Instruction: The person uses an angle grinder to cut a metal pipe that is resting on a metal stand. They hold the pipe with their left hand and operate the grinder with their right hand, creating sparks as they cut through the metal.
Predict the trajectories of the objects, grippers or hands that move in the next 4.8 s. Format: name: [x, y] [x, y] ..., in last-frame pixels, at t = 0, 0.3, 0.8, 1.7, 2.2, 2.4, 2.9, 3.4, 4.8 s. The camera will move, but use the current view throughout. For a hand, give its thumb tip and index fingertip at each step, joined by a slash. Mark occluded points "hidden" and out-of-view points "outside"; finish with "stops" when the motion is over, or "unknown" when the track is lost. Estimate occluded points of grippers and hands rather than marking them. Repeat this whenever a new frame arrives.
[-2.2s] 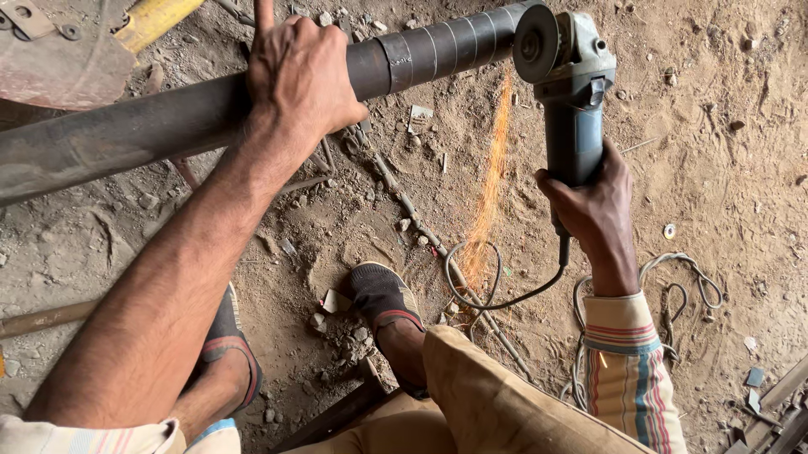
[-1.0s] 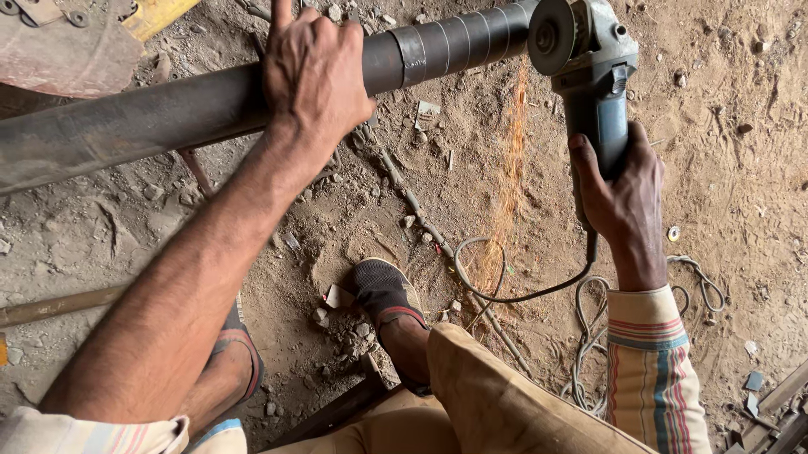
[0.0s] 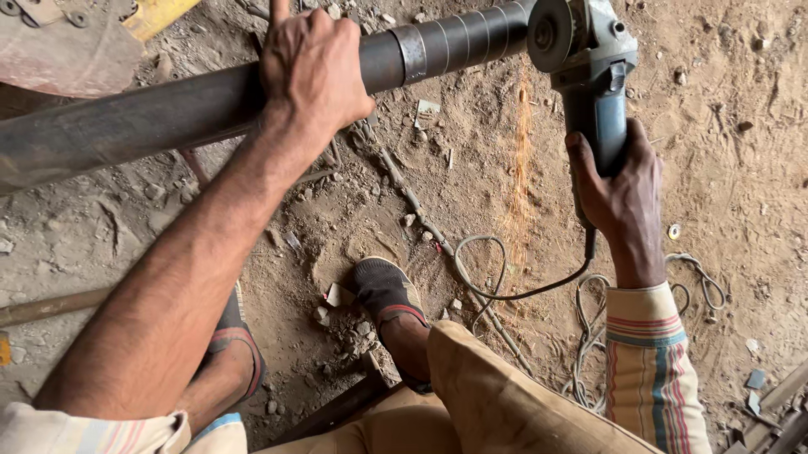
blue and gray angle grinder: [591, 88] [592, 91] [591, 97] [590, 104] [590, 99] stops
long dark metal pipe: [235, 101] [229, 107] [233, 107] [229, 106] [232, 103] [232, 103] [233, 102] [230, 104] [219, 104]
left hand: [354, 90]/[337, 41] [364, 113]/[343, 66] [362, 109]/[338, 50] [358, 113]/[340, 66] [358, 111]/[338, 49] [358, 109]/[337, 49] [359, 101]/[340, 40] [356, 98]/[341, 45] [353, 112]/[336, 64]

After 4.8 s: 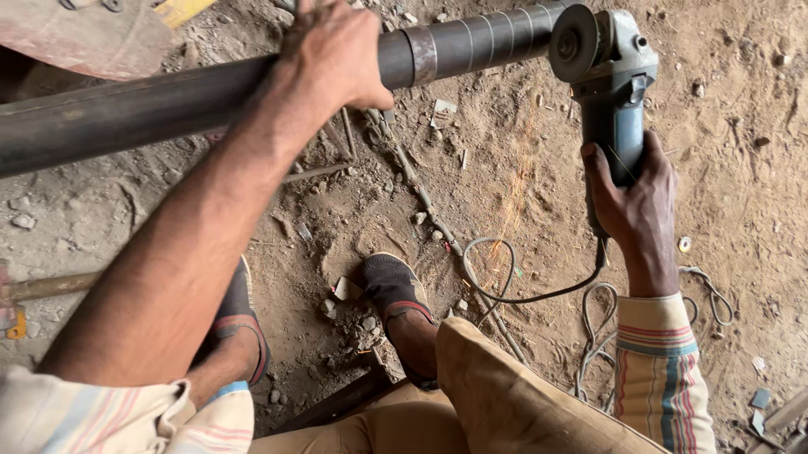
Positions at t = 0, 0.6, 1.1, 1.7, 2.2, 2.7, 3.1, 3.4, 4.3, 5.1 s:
left hand: [371, 105]/[357, 57] [372, 96]/[358, 38] [369, 82]/[362, 36] [375, 99]/[354, 54] [374, 92]/[361, 41] [380, 89]/[366, 29] [382, 84]/[369, 20] [375, 79]/[369, 22] stops

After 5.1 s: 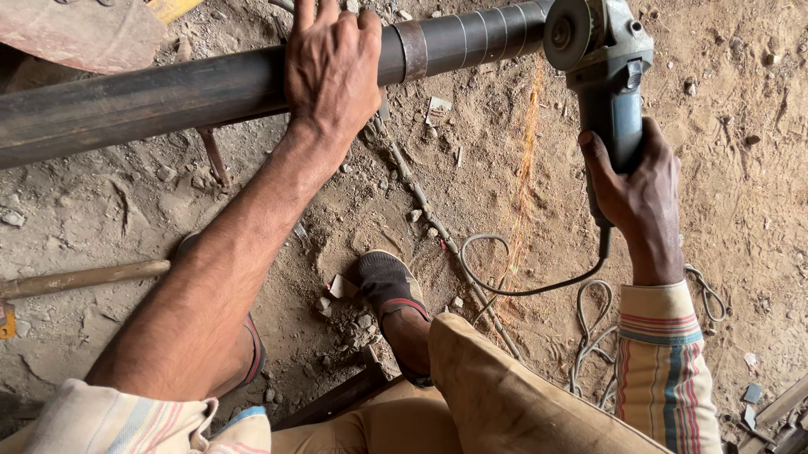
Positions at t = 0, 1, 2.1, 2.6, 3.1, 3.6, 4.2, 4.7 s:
blue and gray angle grinder: [607, 86] [606, 93] [606, 91] [611, 72] [618, 125] [586, 103] stops
left hand: [362, 64]/[362, 4] [367, 99]/[346, 46] [370, 90]/[355, 21] [365, 81]/[353, 28] [367, 94]/[360, 39] [365, 85]/[357, 41] stops
right hand: [587, 136]/[614, 137] [586, 144]/[615, 140] [587, 142]/[615, 138] [593, 126]/[626, 125] [584, 166]/[592, 166] [558, 159]/[588, 154] stops

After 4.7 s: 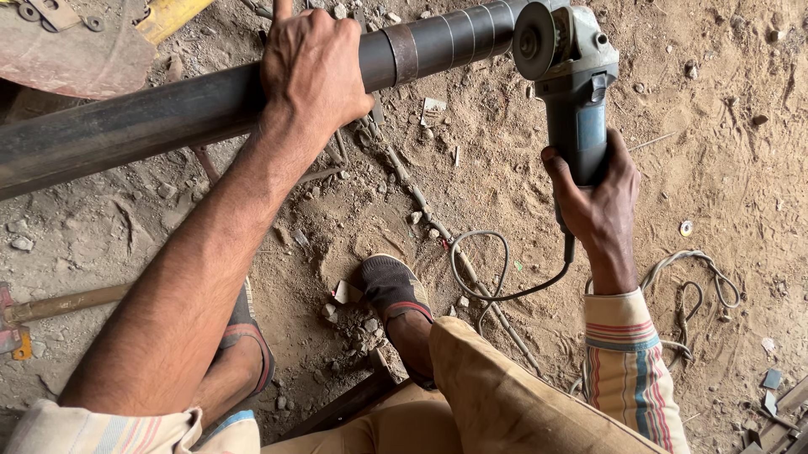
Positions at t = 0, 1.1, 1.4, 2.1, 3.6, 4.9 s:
long dark metal pipe: [227, 103] [225, 103] [224, 103] [223, 104] [200, 120] [211, 116]
left hand: [354, 89]/[340, 40] [351, 78]/[343, 23] unknown

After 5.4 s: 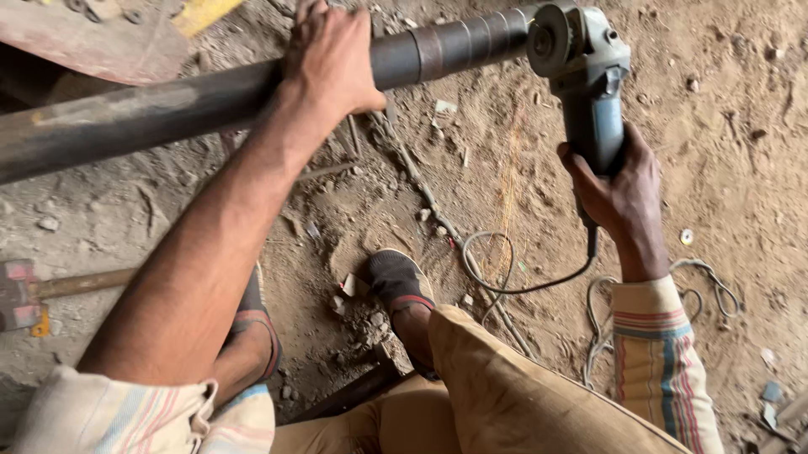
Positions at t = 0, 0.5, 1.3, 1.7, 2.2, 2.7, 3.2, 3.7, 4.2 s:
left hand: [378, 95]/[364, 14] [363, 78]/[353, 40] [367, 101]/[350, 43] [365, 89]/[355, 41] [364, 89]/[359, 39] [365, 96]/[355, 39] [363, 95]/[354, 37] [364, 86]/[356, 36] [362, 75]/[356, 23]

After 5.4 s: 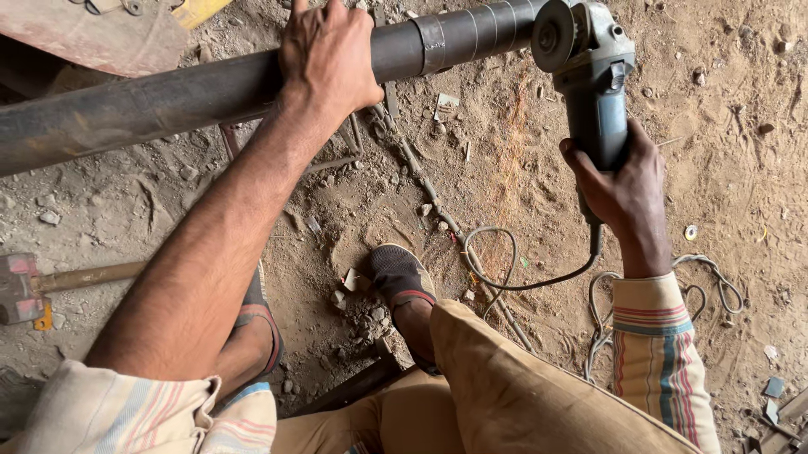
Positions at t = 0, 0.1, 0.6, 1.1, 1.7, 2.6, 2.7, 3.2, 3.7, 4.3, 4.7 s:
blue and gray angle grinder: [593, 88] [593, 87] [595, 84] [634, 90] [660, 105] [615, 98] [616, 97] [604, 93] [590, 81] stops
long dark metal pipe: [252, 86] [253, 86] [252, 84] [245, 84] [188, 88] [265, 78] [264, 80] [256, 90] stops
left hand: [367, 93]/[352, 25] [366, 91]/[351, 25] [364, 85]/[353, 28] [391, 88]/[367, 20] [381, 94]/outside [174, 137]/[165, 75] [173, 135]/[157, 86] [153, 157]/[156, 99] [171, 155]/[153, 105] [172, 151]/[153, 94] [175, 149]/[158, 83]
right hand: [566, 149]/[594, 136] [567, 149]/[595, 134] [569, 144]/[598, 131] [586, 135]/[605, 127] [611, 161]/[620, 139] [578, 165]/[605, 136] [578, 160]/[605, 135] [572, 153]/[600, 134] [558, 144]/[589, 123] [559, 145]/[589, 128] [561, 149]/[591, 130]

